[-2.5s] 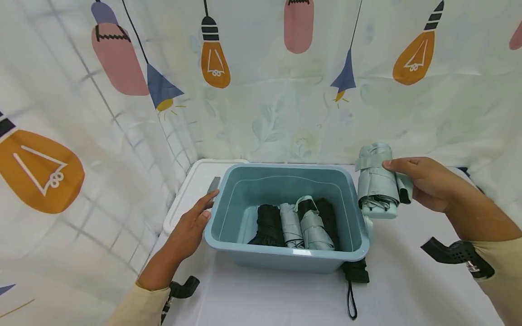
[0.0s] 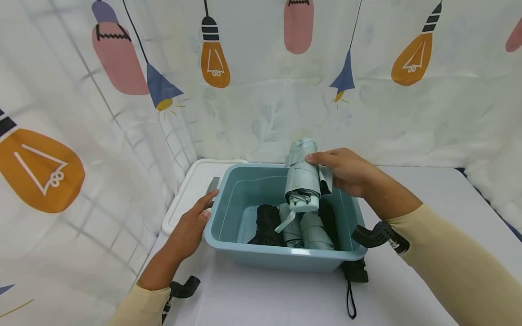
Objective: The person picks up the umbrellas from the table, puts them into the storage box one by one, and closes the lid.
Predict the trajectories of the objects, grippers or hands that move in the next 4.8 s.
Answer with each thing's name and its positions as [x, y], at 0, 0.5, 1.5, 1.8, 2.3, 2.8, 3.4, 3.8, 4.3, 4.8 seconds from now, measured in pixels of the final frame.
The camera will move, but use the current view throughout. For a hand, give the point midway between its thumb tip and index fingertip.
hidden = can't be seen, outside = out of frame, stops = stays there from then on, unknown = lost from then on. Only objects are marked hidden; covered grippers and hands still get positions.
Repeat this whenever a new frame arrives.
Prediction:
mint green folded umbrella: [303, 175] [292, 177] [271, 184] [246, 219] stops
right hand: [298, 160] [287, 164] [269, 168] [267, 167] [281, 166] [296, 167] [319, 170] [339, 170] [359, 181] [371, 196]

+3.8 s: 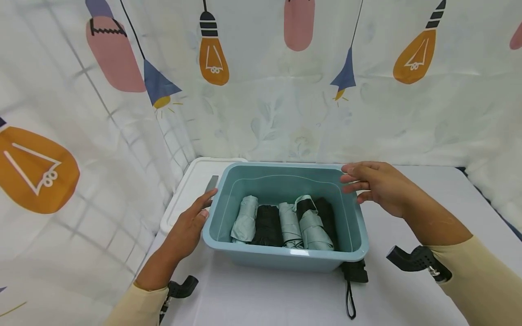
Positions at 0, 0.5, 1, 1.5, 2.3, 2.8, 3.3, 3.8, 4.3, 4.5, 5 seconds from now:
black folded umbrella: [353, 264] [353, 264] [353, 264] [353, 264] [353, 264] [353, 264] [353, 264] [352, 265] [353, 264] [353, 263] [363, 256]
right hand: [339, 170] [360, 181] [372, 195] [368, 217] [354, 237] [350, 237] [350, 236] [350, 236] [350, 238] [350, 237] [357, 229]

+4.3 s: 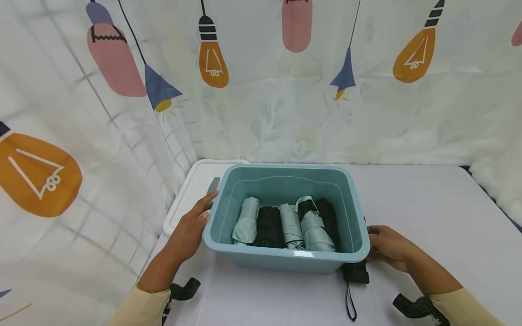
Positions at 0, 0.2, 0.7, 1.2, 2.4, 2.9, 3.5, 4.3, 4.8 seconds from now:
black folded umbrella: [355, 264] [355, 264] [365, 256] [375, 235] [385, 213] [388, 202] [383, 193] [358, 188] [337, 190]
right hand: [352, 238] [352, 237] [359, 230] [374, 223] [393, 199] [396, 188] [389, 180] [361, 172] [338, 174]

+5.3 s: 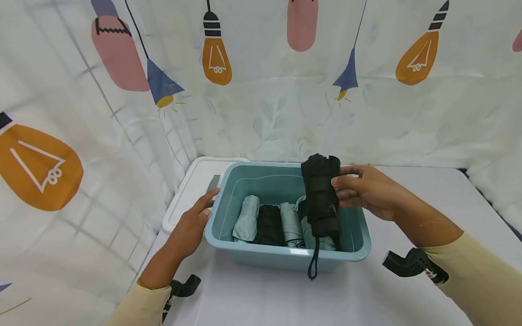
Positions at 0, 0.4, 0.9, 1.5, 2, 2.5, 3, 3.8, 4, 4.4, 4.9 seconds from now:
black folded umbrella: [321, 195] [282, 217] stops
left hand: [204, 202] [204, 201] [204, 201] [204, 201] [204, 202] [204, 201] [202, 197] [194, 192] [195, 191] stops
right hand: [328, 176] [334, 174] [355, 183] [366, 219] [362, 268] [361, 271] [361, 268] stops

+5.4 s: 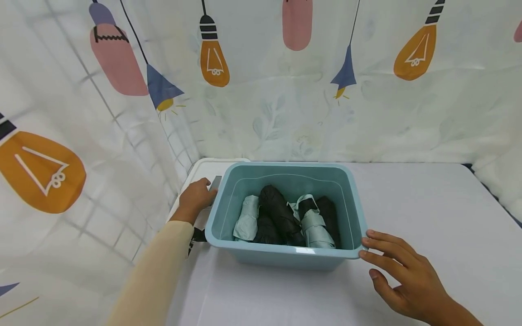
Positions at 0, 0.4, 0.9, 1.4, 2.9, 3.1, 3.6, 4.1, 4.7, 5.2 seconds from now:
white box lid with gray handle: [212, 191] [212, 191] [212, 192] [212, 191] [210, 195] [209, 195] [209, 193] [206, 190] [203, 188] [202, 185]
left hand: [202, 188] [202, 188] [203, 191] [203, 193] [204, 197] [202, 198] [195, 197] [193, 194] [189, 192] [187, 190]

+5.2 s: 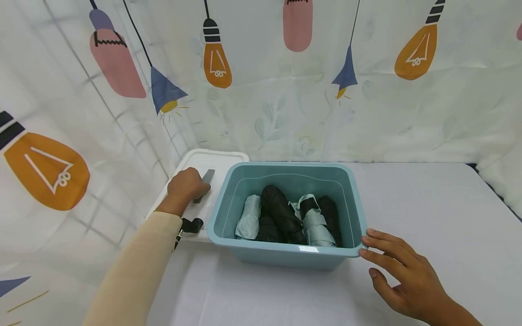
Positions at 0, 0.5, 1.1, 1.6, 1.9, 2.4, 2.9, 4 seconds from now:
white box lid with gray handle: [204, 185] [202, 181] [200, 178] [198, 175] [197, 172] [195, 170] [191, 168] [186, 163]
left hand: [190, 190] [187, 186] [186, 182] [185, 179] [184, 177] [181, 174] [177, 173] [174, 166]

